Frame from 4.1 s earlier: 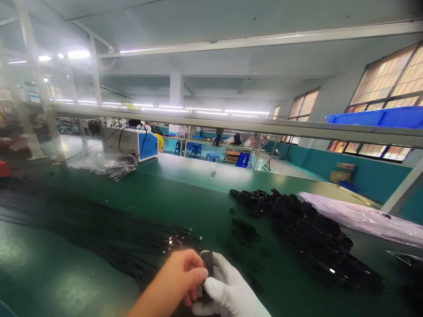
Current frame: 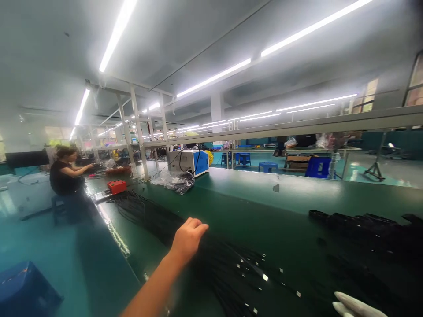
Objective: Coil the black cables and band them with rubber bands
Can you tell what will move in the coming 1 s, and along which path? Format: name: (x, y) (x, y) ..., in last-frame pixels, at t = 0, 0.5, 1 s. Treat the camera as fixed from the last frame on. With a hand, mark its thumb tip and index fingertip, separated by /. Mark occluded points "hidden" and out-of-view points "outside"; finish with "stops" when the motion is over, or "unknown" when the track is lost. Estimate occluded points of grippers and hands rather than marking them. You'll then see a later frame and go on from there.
left hand: (201, 230)/(207, 230) (227, 272)/(233, 274) (290, 302)/(310, 314)

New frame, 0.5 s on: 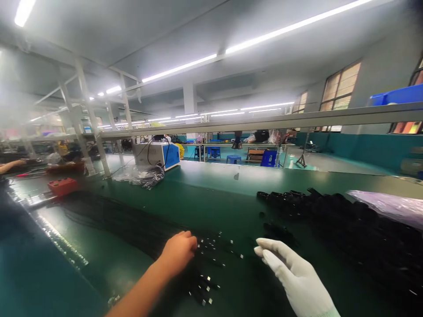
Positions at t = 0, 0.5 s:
left hand: (190, 251)/(195, 252) (231, 261)/(244, 266)
right hand: (265, 247)/(258, 241) (250, 306)/outside

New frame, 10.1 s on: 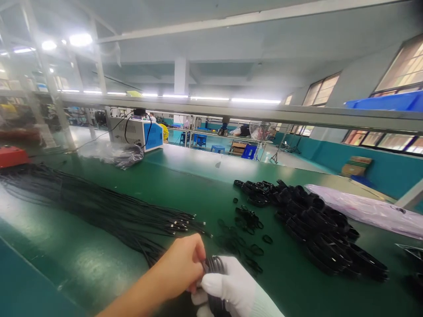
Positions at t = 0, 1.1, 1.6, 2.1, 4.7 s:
black cable: (215, 284) (213, 284) (210, 273) (255, 247) (234, 261)
left hand: (208, 266)/(206, 261) (197, 266)/(204, 262) (195, 267)/(203, 269) (218, 266)/(222, 263) (215, 242)/(220, 237)
right hand: (202, 278)/(194, 283) (205, 275)/(196, 275) (200, 296)/(196, 299) (253, 235)/(241, 231) (235, 279)/(211, 246)

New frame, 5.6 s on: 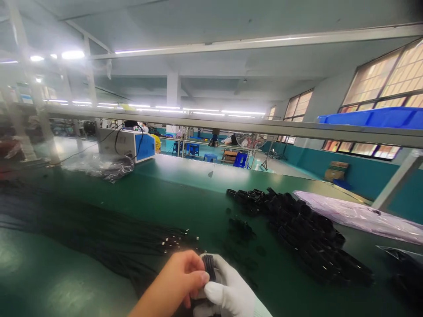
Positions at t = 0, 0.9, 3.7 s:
black cable: (208, 273) (203, 283) hidden
left hand: (205, 272)/(202, 272) (188, 273)/(204, 268) (149, 229)/(164, 232)
right hand: (208, 287)/(198, 266) (203, 307)/(194, 274) (216, 245)/(199, 251)

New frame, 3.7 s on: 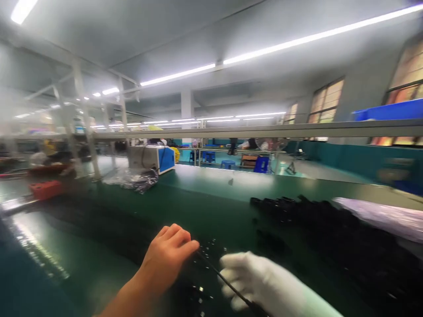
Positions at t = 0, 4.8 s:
black cable: (226, 282) (259, 311)
left hand: (183, 238)/(196, 241) (237, 308)/outside
right hand: (250, 257)/(232, 262) (252, 274)/(241, 268)

